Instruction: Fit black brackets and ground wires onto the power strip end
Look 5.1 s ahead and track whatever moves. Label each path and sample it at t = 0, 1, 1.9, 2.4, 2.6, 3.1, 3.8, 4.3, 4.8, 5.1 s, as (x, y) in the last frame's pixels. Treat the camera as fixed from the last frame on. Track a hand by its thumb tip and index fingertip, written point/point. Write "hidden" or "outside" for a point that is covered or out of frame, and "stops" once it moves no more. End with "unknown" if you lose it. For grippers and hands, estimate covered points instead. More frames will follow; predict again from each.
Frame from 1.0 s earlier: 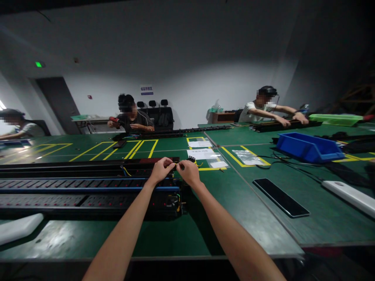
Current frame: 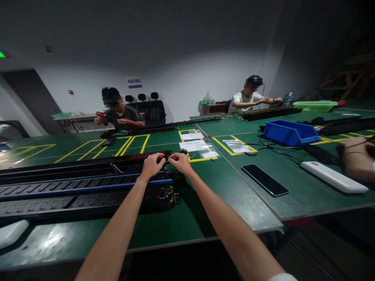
left hand: (164, 159)/(164, 156) (160, 165)/(163, 162) stops
right hand: (169, 159)/(168, 159) (175, 157)/(176, 158) (176, 159)/(176, 161) stops

